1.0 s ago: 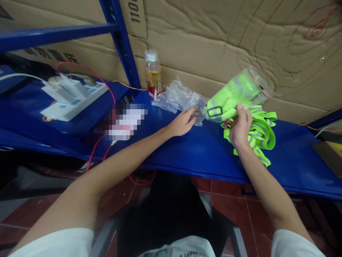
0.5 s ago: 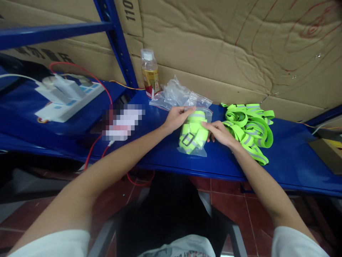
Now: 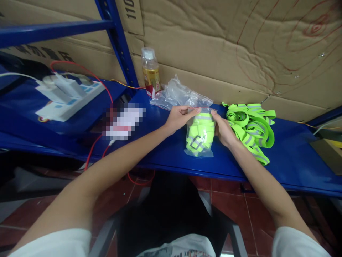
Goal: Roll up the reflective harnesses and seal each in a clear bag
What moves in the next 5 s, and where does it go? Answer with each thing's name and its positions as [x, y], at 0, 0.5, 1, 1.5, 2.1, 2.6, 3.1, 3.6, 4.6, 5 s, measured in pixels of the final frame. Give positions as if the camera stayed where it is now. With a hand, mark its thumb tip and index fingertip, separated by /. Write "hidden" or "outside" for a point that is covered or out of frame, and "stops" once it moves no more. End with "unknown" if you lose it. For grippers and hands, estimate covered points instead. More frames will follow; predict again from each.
clear bag with rolled reflective harness: [200, 133] [200, 137] [199, 136] [198, 139] [196, 141] [195, 142] [195, 142] [195, 144] [196, 138] [196, 138]
left hand: [202, 110]/[200, 111] [201, 114]/[200, 119] [203, 110]/[201, 115] [204, 119]/[203, 118] [204, 118]/[202, 121] [203, 117]/[201, 120] [202, 119]/[200, 120] [203, 122]/[202, 123] [199, 114]/[194, 118] [203, 116]/[200, 118]
right hand: [210, 112]/[203, 121] [208, 116]/[209, 127] [208, 116]/[208, 115] [204, 121]/[206, 121] [204, 126]/[205, 125] [203, 126]/[204, 124] [202, 126]/[203, 124] [201, 127]/[202, 126] [206, 119]/[205, 120] [206, 119]/[206, 119]

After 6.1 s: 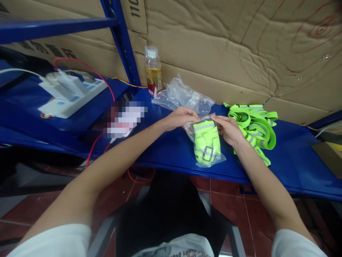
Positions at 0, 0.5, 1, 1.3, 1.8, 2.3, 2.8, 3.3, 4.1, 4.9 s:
clear bag with rolled reflective harness: [206, 141] [207, 146] [207, 146] [207, 147] [209, 146] [208, 142] [207, 143] [206, 144] [201, 150] [192, 146]
right hand: [209, 116]/[208, 118] [206, 120]/[205, 121] [204, 124]/[204, 123] [204, 124]/[204, 123] [205, 123]/[206, 122] [208, 119]/[208, 118] [206, 120]/[206, 119] [206, 122]/[204, 121] [203, 128]/[204, 127] [204, 129]/[213, 135]

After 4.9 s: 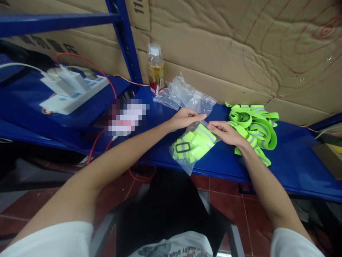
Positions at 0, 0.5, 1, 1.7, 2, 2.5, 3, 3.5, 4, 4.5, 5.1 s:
clear bag with rolled reflective harness: [194, 145] [192, 146] [193, 145] [195, 147] [195, 147] [190, 136] [189, 136] [189, 138] [198, 123] [226, 107] [206, 103]
left hand: [208, 118]/[199, 125] [209, 123]/[198, 127] [206, 124]/[205, 125] [210, 123]/[206, 123] [211, 121]/[203, 123] [203, 109]/[198, 116] [204, 110]/[202, 117] [202, 110]/[197, 120] [190, 94]/[189, 108] [198, 124]/[201, 115] [191, 109]/[195, 106]
right hand: [206, 128]/[215, 134] [205, 127]/[211, 134] [205, 127]/[210, 132] [206, 125]/[213, 133] [205, 127]/[207, 131] [208, 122]/[214, 131] [209, 120]/[218, 132] [207, 123]/[217, 132] [206, 122]/[199, 124] [226, 108]/[230, 107] [221, 119]/[227, 115]

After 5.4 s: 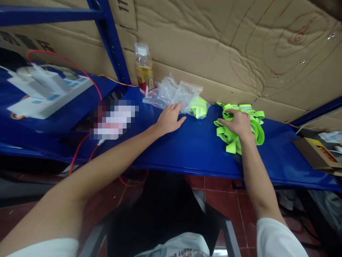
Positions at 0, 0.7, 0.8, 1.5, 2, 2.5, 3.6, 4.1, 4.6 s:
neon reflective harness with black buckle: [235, 125] [248, 99] [234, 102] [197, 131] [199, 129] [200, 134] [187, 147] [191, 144] [191, 144]
left hand: [184, 118]/[184, 103] [189, 123]/[188, 102] [194, 125]/[191, 97] [189, 101]/[188, 110] [195, 124]/[196, 111] [200, 125]/[199, 113] [190, 134]/[184, 129] [182, 137]/[190, 124] [182, 126]/[182, 126]
right hand: [218, 119]/[224, 112] [239, 95]/[232, 99] [229, 98]/[224, 100] [208, 112]/[214, 128] [213, 112]/[210, 104] [202, 119]/[206, 117] [202, 136]/[198, 132] [202, 127]/[197, 122] [202, 141]/[199, 133]

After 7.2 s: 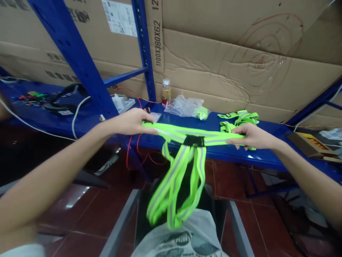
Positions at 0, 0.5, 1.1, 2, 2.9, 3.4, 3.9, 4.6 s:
neon reflective harness with black buckle: [184, 161] [186, 141] [184, 136] [184, 137] [185, 137] [188, 137] [188, 136] [191, 135]
right hand: [227, 146]/[234, 148] [212, 119]/[215, 112] [193, 125]/[193, 121] [191, 134]/[187, 128] [192, 133]/[188, 130] [190, 134]/[187, 130] [188, 133]/[187, 128] [194, 128]/[192, 128]

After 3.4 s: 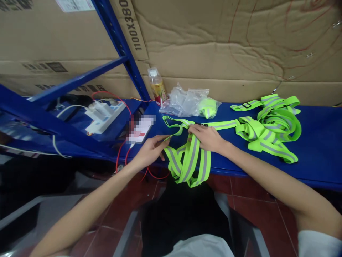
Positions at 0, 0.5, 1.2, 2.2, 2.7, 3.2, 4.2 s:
neon reflective harness with black buckle: [190, 146] [190, 145] [193, 143] [193, 142] [188, 143] [190, 143] [188, 136]
left hand: [174, 143]/[173, 141] [174, 146]/[173, 138] [175, 138]/[179, 136] [180, 112]/[172, 110] unknown
right hand: [194, 139]/[190, 134] [190, 140]/[189, 132] [198, 132]/[195, 131] [193, 137]/[194, 134] [197, 131]/[192, 123] [220, 125]/[222, 119] [223, 123]/[228, 119]

